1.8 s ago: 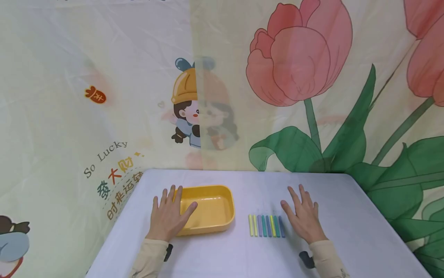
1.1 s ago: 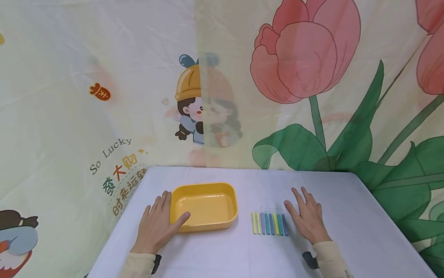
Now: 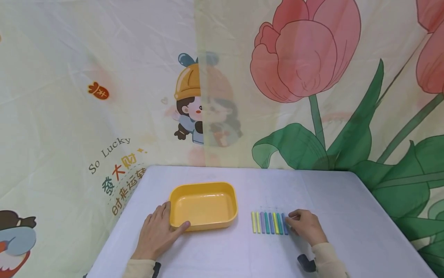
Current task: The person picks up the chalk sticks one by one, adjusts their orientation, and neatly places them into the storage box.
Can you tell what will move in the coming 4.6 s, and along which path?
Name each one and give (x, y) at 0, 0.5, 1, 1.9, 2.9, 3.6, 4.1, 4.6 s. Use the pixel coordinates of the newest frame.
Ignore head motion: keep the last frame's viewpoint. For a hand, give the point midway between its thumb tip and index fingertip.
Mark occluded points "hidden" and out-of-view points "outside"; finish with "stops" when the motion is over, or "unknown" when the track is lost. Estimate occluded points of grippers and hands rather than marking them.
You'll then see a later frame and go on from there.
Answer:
blue chalk stick: (284, 224) (284, 223) (284, 223) (258, 207) (211, 197) (191, 205) (187, 210) (187, 211)
right hand: (288, 221) (285, 224) (284, 224) (259, 206) (210, 194) (189, 205) (184, 210) (183, 211)

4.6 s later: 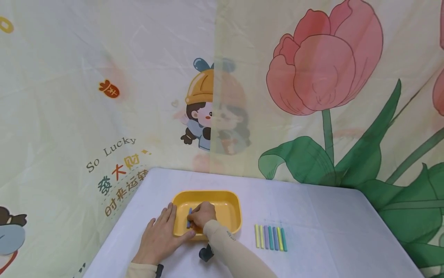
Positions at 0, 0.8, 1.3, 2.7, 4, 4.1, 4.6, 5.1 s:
teal chalk stick: (284, 239) (284, 239) (284, 239) (285, 239) (278, 229) (275, 227) (254, 220) (229, 208)
right hand: (185, 218) (192, 212) (213, 213) (284, 239) (277, 228) (274, 226) (253, 218) (227, 206)

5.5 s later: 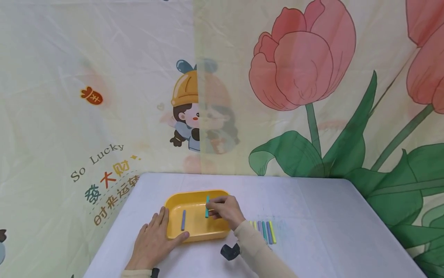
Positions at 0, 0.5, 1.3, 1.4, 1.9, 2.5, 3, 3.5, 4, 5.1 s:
teal chalk stick: (207, 207) (197, 210) (189, 216) stops
right hand: (205, 205) (194, 208) (186, 216) (185, 217) (184, 218) (189, 216) (196, 215) (200, 214) (210, 212) (264, 221)

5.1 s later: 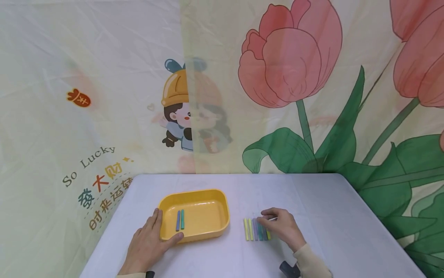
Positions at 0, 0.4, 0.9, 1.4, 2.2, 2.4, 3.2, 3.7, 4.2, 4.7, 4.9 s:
yellow-green chalk stick: (268, 232) (268, 232) (266, 229) (267, 229) (266, 225) (264, 221) (239, 215) (222, 208) (209, 203) (196, 202) (192, 205)
right hand: (258, 218) (266, 226) (266, 228) (267, 229) (266, 225) (263, 221) (237, 214) (220, 208) (208, 202) (194, 201) (190, 204)

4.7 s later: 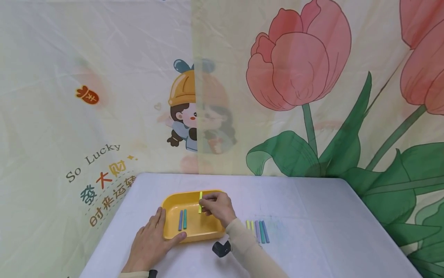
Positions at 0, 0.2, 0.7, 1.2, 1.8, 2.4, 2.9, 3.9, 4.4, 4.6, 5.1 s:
yellow-green chalk stick: (201, 202) (196, 205) (190, 212) (189, 216) stops
right hand: (198, 201) (194, 204) (188, 212) (187, 217) (186, 218) (192, 214) (201, 211) (240, 211) (263, 219) (267, 225) (266, 230)

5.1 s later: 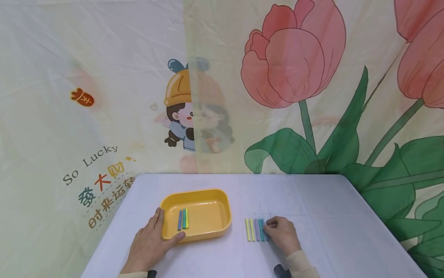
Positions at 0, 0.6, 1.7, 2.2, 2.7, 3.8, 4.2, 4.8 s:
blue chalk stick: (265, 230) (265, 229) (263, 228) (260, 225) (255, 223) (233, 211) (224, 204) (205, 207)
right hand: (265, 229) (265, 229) (263, 227) (260, 224) (255, 221) (231, 208) (222, 200) (203, 204)

